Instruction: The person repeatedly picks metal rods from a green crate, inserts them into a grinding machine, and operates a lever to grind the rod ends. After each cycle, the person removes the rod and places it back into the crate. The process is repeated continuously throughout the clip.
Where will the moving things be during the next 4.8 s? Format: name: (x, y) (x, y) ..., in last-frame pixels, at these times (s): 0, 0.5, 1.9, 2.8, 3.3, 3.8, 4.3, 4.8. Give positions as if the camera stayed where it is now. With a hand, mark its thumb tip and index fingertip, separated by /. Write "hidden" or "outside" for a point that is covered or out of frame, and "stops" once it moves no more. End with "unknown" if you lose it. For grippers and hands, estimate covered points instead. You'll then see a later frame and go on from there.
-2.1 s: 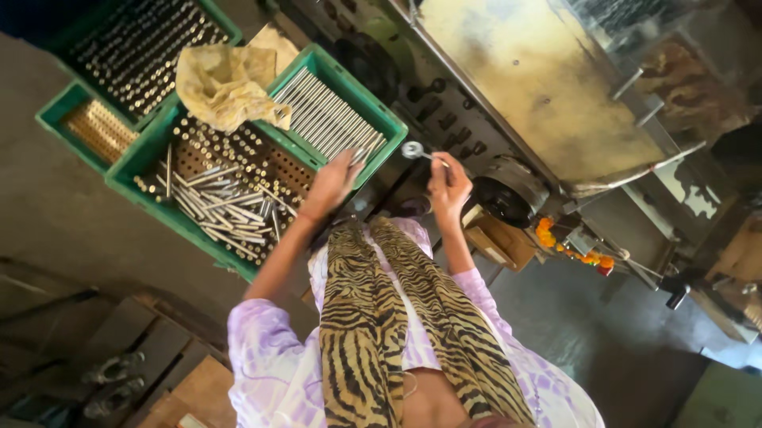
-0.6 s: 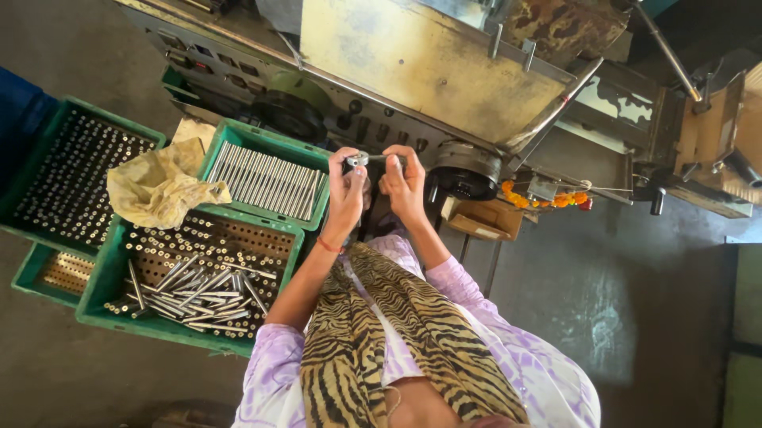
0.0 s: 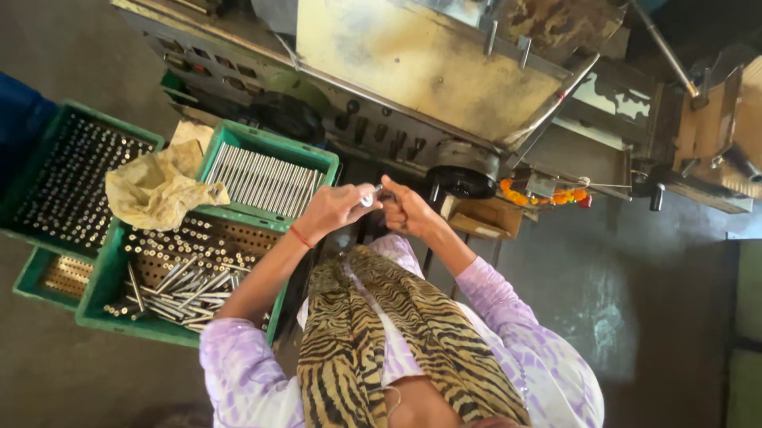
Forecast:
long steel lever: (664, 50) (664, 50) (664, 50) (664, 50) (664, 50) (647, 63) (615, 26) (617, 38)
ring-shaped metal clamp: (368, 197) (363, 159) (375, 167) (239, 207) (322, 70) outside outside outside
steel rod: (364, 202) (357, 207) (369, 191) (261, 232) (314, 134) outside outside outside
small metal key wrench: (385, 193) (398, 169) (411, 182) (439, 198) hidden hidden hidden hidden
left hand: (377, 207)/(370, 189) (385, 162)/(378, 162) (398, 168)/(388, 170) (228, 195)/(238, 213) (332, 69)/(327, 67) outside outside outside
right hand: (388, 173)/(395, 199) (391, 173)/(401, 164) (410, 194)/(425, 199) (425, 192)/(431, 199) (575, 104)/(577, 124) (696, 61)/(687, 92) (692, 44)/(667, 83) (696, 57)/(669, 96)

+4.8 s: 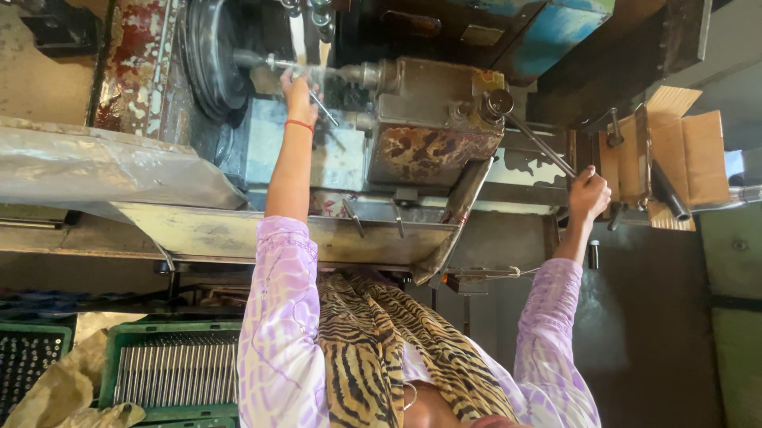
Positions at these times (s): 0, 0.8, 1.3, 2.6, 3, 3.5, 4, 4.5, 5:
yellow cloth rag: (57, 392) (57, 392) (57, 392) (57, 392) (111, 400) (154, 386) (37, 407) outside outside
long steel lever: (543, 147) (552, 157) (552, 156) (554, 203) stops
ring-shaped metal clamp: (289, 76) (306, 60) (289, 78) hidden hidden hidden hidden hidden hidden
ring-shaped metal clamp: (270, 61) (304, 66) (280, 83) (196, 309) (152, 391) (179, 363) (17, 377) (192, 342) (238, 348)
steel rod: (319, 106) (341, 77) (320, 83) hidden hidden hidden hidden hidden hidden
steel rod: (305, 67) (332, 81) (311, 89) (177, 353) (160, 382) (192, 351) (35, 366) (203, 324) (248, 326)
small metal key wrench: hidden hidden hidden hidden hidden (209, 355) (254, 290) (267, 323) (266, 326)
left hand: (308, 57)/(292, 51) (345, 63)/(319, 44) (318, 66)/(286, 60) (189, 315)/(178, 312) (157, 372)/(155, 364) (179, 361)/(172, 359) (18, 376)/outside (213, 327)/(207, 338) (250, 331)/(249, 351)
right hand: (593, 154)/(585, 173) (603, 163)/(593, 182) (602, 163)/(593, 181) (454, 262)/(451, 265) (293, 299)/(285, 273) (187, 367)/(200, 358) (246, 299)/(243, 293) (268, 320)/(271, 327) (269, 315)/(271, 328)

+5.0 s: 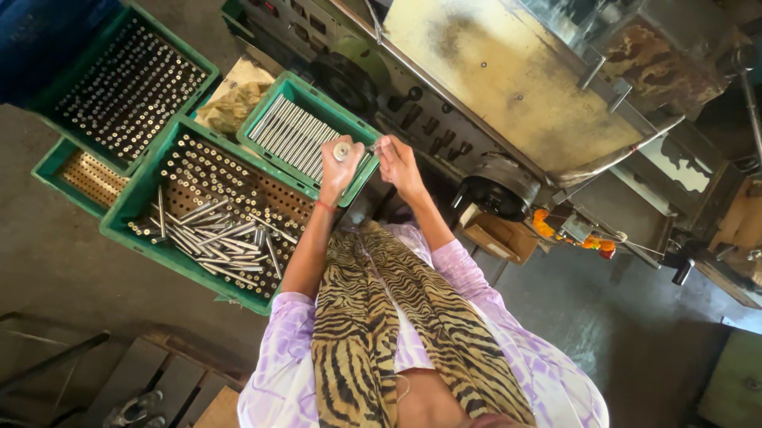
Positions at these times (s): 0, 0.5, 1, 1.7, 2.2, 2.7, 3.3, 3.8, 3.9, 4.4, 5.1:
ring-shaped metal clamp: (342, 151) (334, 135) (442, 128) (435, 175) (373, 166) (386, 161) (390, 163) (404, 180) (404, 184) (412, 187) (393, 170)
steel rod: (342, 151) (334, 137) (343, 179) (227, 187) hidden hidden hidden hidden hidden hidden hidden
steel rod: hidden hidden hidden hidden (324, 220) (375, 173) (358, 205) (396, 189) (398, 192) (384, 233) (364, 210)
small metal key wrench: (376, 146) (379, 143) (477, 151) (456, 206) (409, 178) (422, 184) (418, 184) (433, 203) (432, 208) (444, 218) (435, 201)
left hand: (361, 142)/(349, 159) (351, 117)/(346, 144) (350, 175)/(357, 170) (250, 179)/(247, 183) (326, 172)/(323, 145) (397, 170)/(392, 151) (408, 170)/(402, 168) (427, 191)/(419, 180) (426, 191)/(419, 182) (434, 195)/(425, 192) (394, 165)/(394, 165)
right hand: (386, 136)/(377, 151) (367, 134)/(364, 130) (473, 145)/(471, 139) (458, 186)/(458, 183) (398, 175)/(398, 168) (418, 178)/(415, 171) (412, 185)/(420, 183) (435, 209)/(433, 196) (433, 212)/(432, 202) (434, 237)/(461, 236) (423, 202)/(442, 217)

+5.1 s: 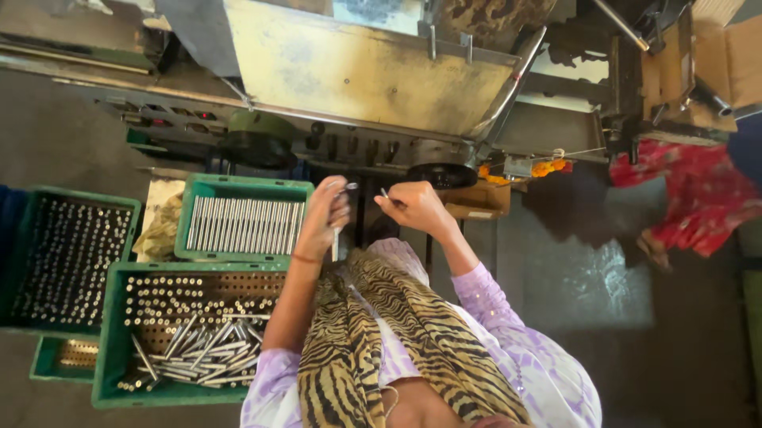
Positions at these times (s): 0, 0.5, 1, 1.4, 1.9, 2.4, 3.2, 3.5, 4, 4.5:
long steel lever: (621, 24) (621, 24) (596, 6) (592, 14) (592, 13) (593, 10) (596, 2) (595, 1) outside outside
ring-shaped metal clamp: (342, 189) (304, 123) outside outside outside outside outside outside stops
steel rod: hidden hidden outside outside outside outside outside outside outside (339, 4)
steel rod: (336, 235) (303, 127) outside outside outside outside outside outside stops
small metal key wrench: (388, 196) (495, 107) hidden hidden hidden hidden hidden hidden hidden hidden
left hand: (340, 184)/(340, 185) (319, 123)/(308, 119) outside outside outside outside outside outside outside (353, 5)/(351, 17)
right hand: (378, 202)/(402, 206) (480, 99)/(489, 108) (636, 8)/(642, 24) (636, 22)/(628, 43) (639, 21)/(629, 45) (637, 25)/(627, 48) (642, 22)/(632, 48) (637, 27)/(628, 50) (647, 72)/(625, 89) (517, 170)/(509, 171)

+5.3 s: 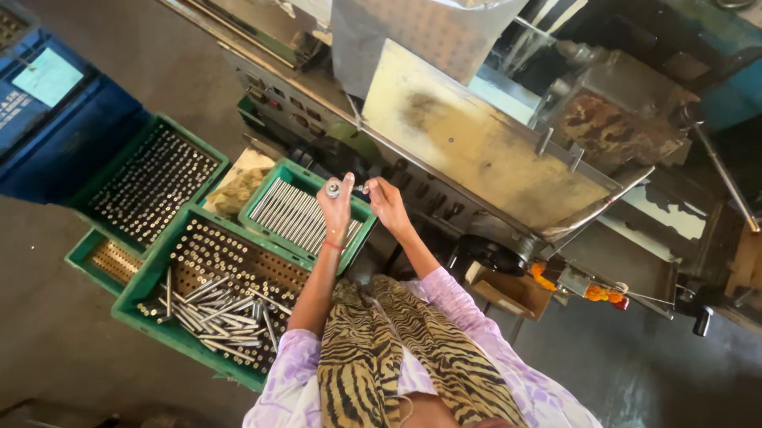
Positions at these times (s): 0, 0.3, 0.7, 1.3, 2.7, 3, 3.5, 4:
ring-shaped metal clamp: (333, 188) (321, 211) (331, 192) (416, 226) (386, 222) (398, 217) (406, 257) (410, 237)
steel rod: (333, 190) (321, 212) (332, 201) (333, 252) hidden hidden hidden hidden
steel rod: hidden hidden hidden hidden (338, 236) (394, 223) (403, 261) (405, 244)
small metal key wrench: (363, 189) (350, 197) (368, 199) (446, 244) (419, 235) (433, 236) (424, 260) (434, 257)
left hand: (351, 169)/(343, 192) (337, 188)/(330, 210) (346, 186)/(346, 189) (339, 252)/(339, 242) (341, 231)/(342, 204) (402, 232)/(400, 200) (413, 271)/(413, 252) (428, 248)/(421, 241)
right hand: (369, 174)/(361, 187) (358, 188)/(344, 194) (352, 183)/(351, 178) (438, 236)/(437, 233) (410, 229)/(407, 223) (426, 230)/(423, 223) (432, 243)/(426, 259) (431, 258)/(438, 255)

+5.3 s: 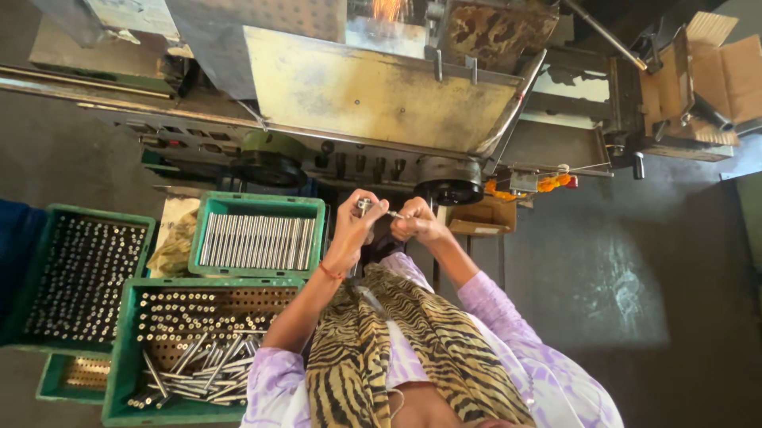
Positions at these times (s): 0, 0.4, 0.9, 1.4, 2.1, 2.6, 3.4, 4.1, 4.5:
long steel lever: (605, 33) (605, 33) (605, 33) (593, 37) (588, 49) (586, 50) (588, 52) (585, 57) (587, 52)
ring-shaped metal clamp: (363, 206) (359, 191) (327, 129) (386, 0) outside outside outside outside outside
steel rod: (361, 214) (354, 242) (324, 134) (399, 34) (393, 18) (391, 21) (389, 21) (387, 8) outside
small metal key wrench: (398, 215) (391, 203) (522, 113) hidden hidden hidden hidden hidden hidden
left hand: (385, 203)/(375, 207) (366, 191)/(366, 192) (343, 134)/(329, 126) outside outside outside outside outside outside
right hand: (400, 223)/(418, 229) (390, 209)/(406, 214) (506, 105)/(513, 111) (640, 28)/(647, 44) (633, 43)/(627, 66) (633, 47)/(625, 71) (635, 49)/(626, 70) (629, 59)/(623, 81) (639, 47)/(632, 72)

